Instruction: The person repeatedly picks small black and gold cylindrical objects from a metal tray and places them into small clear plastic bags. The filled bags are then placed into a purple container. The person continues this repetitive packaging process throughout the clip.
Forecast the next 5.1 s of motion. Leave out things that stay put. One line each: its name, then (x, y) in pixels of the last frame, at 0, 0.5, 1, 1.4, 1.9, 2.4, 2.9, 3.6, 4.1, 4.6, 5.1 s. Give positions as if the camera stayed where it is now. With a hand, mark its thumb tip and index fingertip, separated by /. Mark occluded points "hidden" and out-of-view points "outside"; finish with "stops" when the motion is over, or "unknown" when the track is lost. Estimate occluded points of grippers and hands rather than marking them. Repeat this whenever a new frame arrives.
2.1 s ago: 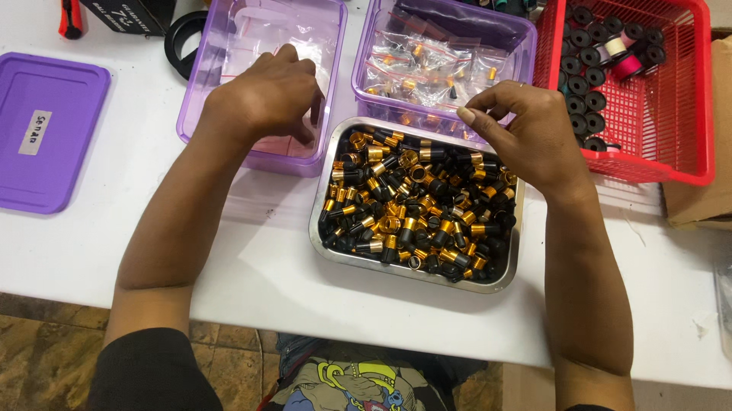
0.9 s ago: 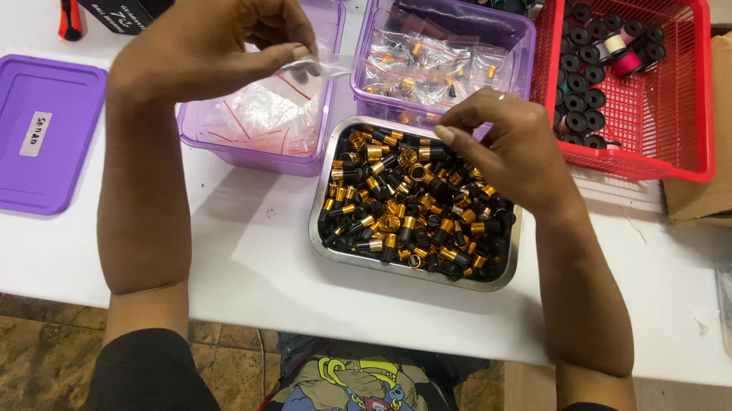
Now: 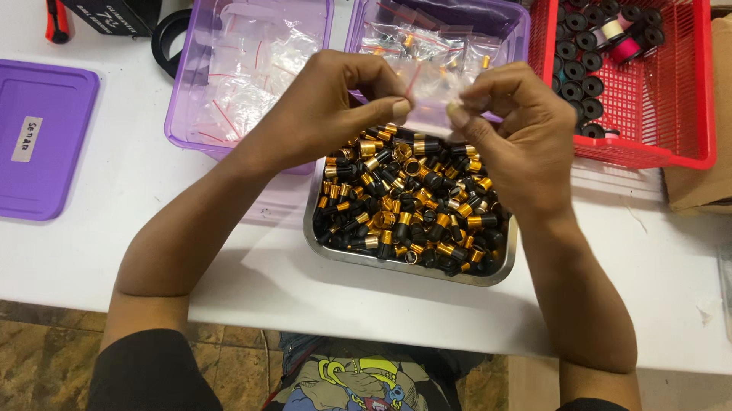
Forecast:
small clear zip bag: (432, 100) (442, 158) (437, 152) (431, 161) (409, 247) (456, 328) (428, 253) (408, 120) (383, 138) stops
left hand: (412, 109)/(403, 113) (426, 155)/(421, 138) (426, 129)/(419, 122) (425, 137)/(426, 128) (398, 236)/(401, 230) (462, 324)/(463, 312) (440, 268)/(431, 242) (423, 141)/(429, 95) (394, 155)/(397, 104) (394, 158)/(393, 103) (394, 158)/(390, 100)
right hand: (447, 110)/(468, 98) (448, 142)/(449, 99) (447, 130)/(446, 124) (448, 156)/(444, 138) (414, 238)/(428, 236) (459, 325)/(477, 310) (426, 248)/(450, 250) (438, 124)/(431, 103) (431, 128)/(425, 127) (433, 133)/(418, 125) (433, 141)/(424, 134)

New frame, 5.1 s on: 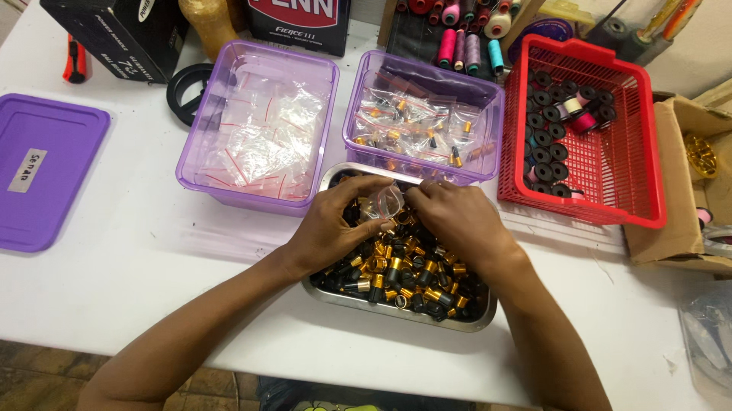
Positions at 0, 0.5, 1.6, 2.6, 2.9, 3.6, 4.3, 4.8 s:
small clear zip bag: (382, 204) (382, 208) (397, 219) (433, 196) (431, 198) (433, 202) (434, 198) (434, 195)
black and gold cylindrical cap: hidden (405, 196) (398, 224) (431, 202) (431, 204) (434, 206) (436, 200) (432, 204)
left hand: (392, 223)/(391, 175) (397, 226)/(395, 175) (390, 208)/(395, 197) (429, 187)/(431, 179) (428, 185)/(431, 180) (430, 183)/(428, 183) (433, 182)/(434, 180) (426, 178)/(427, 178)
right hand: (424, 205)/(416, 199) (403, 206)/(411, 182) (419, 207)/(407, 187) (447, 178)/(449, 184) (444, 181)/(442, 182) (441, 185)/(442, 188) (444, 181)/(443, 186) (451, 176)/(450, 184)

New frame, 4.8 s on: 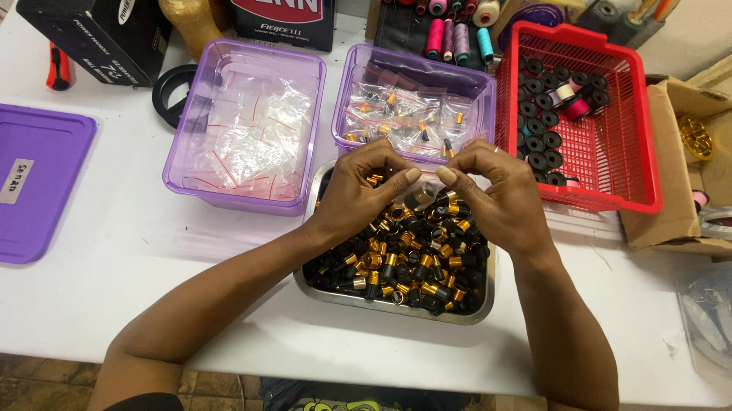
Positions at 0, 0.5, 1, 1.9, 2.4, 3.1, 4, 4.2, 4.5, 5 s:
small clear zip bag: (424, 188) (419, 192) (452, 157) (377, 137) stops
black and gold cylindrical cap: (422, 198) (419, 200) (447, 164) (381, 140) stops
small clear zip bag: hidden hidden hidden hidden (289, 138) (382, 206) (434, 194) (428, 196) (422, 219) (418, 208)
left hand: (415, 172)/(417, 172) (420, 176)/(422, 175) (380, 132)/(376, 112) (248, 149)/(265, 127) (300, 131)/(285, 144) (372, 197)/(363, 202) (417, 199)/(414, 182) (416, 201)/(412, 178) (417, 209)/(410, 192) (416, 195)/(411, 192)
right hand: (440, 168)/(441, 176) (433, 175)/(434, 183) (471, 133)/(462, 140) (409, 120)/(413, 110) (444, 155)/(446, 160) (421, 204)/(435, 138) (437, 202)/(438, 159) (437, 201)/(428, 182) (430, 208)/(428, 198) (424, 195)/(428, 190)

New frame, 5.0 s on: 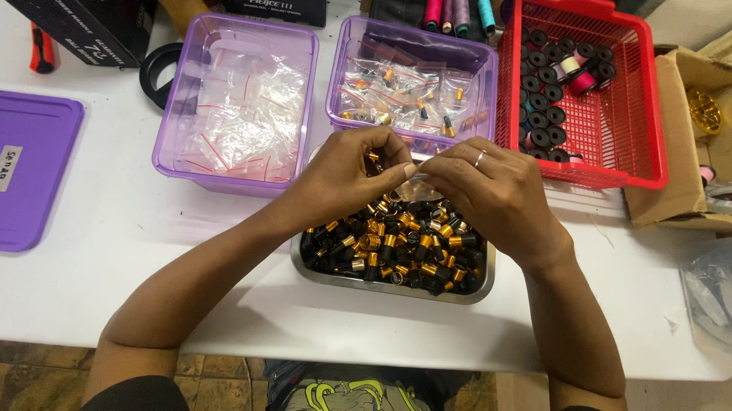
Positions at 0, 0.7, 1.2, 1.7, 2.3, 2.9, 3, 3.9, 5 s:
small clear zip bag: (416, 186) (425, 196) (418, 196) (413, 189) (420, 198) (400, 145) (402, 148) (407, 170) (428, 193)
black and gold cylindrical cap: hidden hidden hidden hidden hidden hidden hidden (475, 145) (422, 201)
left hand: (414, 173)/(408, 169) (417, 189)/(416, 184) (414, 194)/(410, 186) (412, 178)/(408, 179) (418, 214)/(453, 179) (413, 167)/(421, 122) (415, 173)/(425, 125) (422, 197)/(437, 146) (428, 176)/(439, 166)
right hand: (423, 173)/(426, 167) (436, 170)/(425, 175) (421, 182)/(419, 179) (411, 186)/(417, 173) (416, 213)/(422, 208) (410, 215)/(408, 182) (404, 211)/(404, 191) (470, 174)/(473, 129) (439, 183)/(448, 175)

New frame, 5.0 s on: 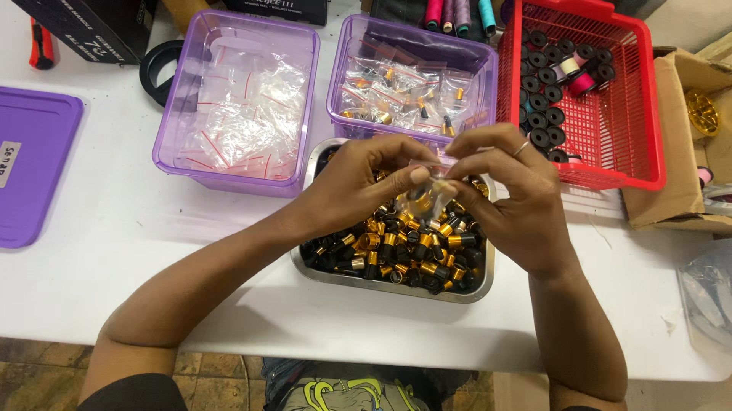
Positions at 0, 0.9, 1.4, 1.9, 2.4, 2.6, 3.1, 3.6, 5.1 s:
small clear zip bag: (428, 192) (426, 175) (425, 179) (422, 175) (424, 187) (422, 179) (422, 185) (423, 176) (469, 134)
black and gold cylindrical cap: (422, 200) (417, 181) (417, 186) (417, 180) (417, 190) (412, 185) (411, 191) (408, 184) (457, 143)
left hand: (428, 175)/(439, 165) (420, 159)/(418, 156) (423, 165)/(420, 161) (419, 156)/(421, 154) (429, 169)/(428, 165) (420, 162)/(422, 160) (428, 167)/(429, 167) (419, 156)/(420, 156) (370, 117)/(385, 109)
right hand: (439, 182)/(448, 174) (450, 159)/(455, 166) (438, 165)/(443, 174) (439, 161)/(439, 168) (433, 160)/(431, 172) (434, 163)/(436, 171) (432, 166)/(432, 171) (449, 163)/(448, 166) (499, 112)/(499, 115)

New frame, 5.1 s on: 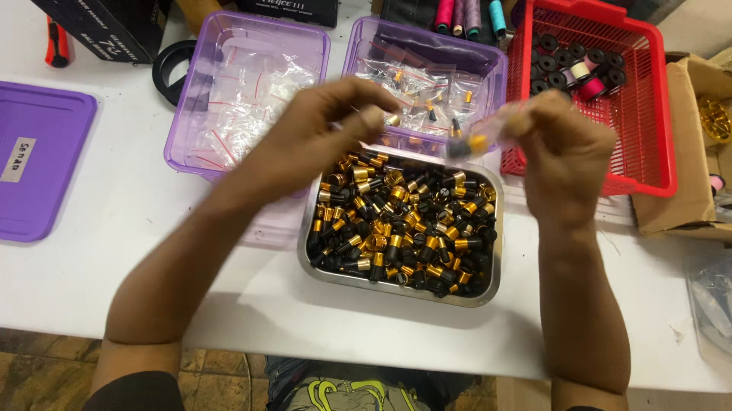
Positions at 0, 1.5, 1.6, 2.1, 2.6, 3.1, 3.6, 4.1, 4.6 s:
small clear zip bag: (480, 137) (407, 120) (407, 120) (407, 120) (407, 120) (407, 120) (407, 120) (407, 120) hidden
black and gold cylindrical cap: (468, 146) (410, 126) (410, 126) (410, 126) (410, 126) (410, 126) (410, 126) (410, 126) hidden
small clear zip bag: hidden hidden hidden hidden hidden hidden (252, 124) (315, 138) (425, 153)
left hand: (381, 119)/(396, 111) (297, 174)/(313, 125) (301, 171)/(311, 130) (302, 131)/(300, 144) (279, 106)/(275, 109) (254, 141)/(251, 124) (230, 115)/(233, 122) (307, 152)/(283, 145) (408, 158)/(404, 150)
right hand: (510, 116)/(510, 118) (435, 128)/(439, 118) (434, 129)/(436, 118) (431, 131)/(433, 122) (429, 131)/(431, 125) (428, 136)/(430, 129) (428, 141)/(430, 132) (409, 148)/(412, 114) (445, 151)/(461, 118)

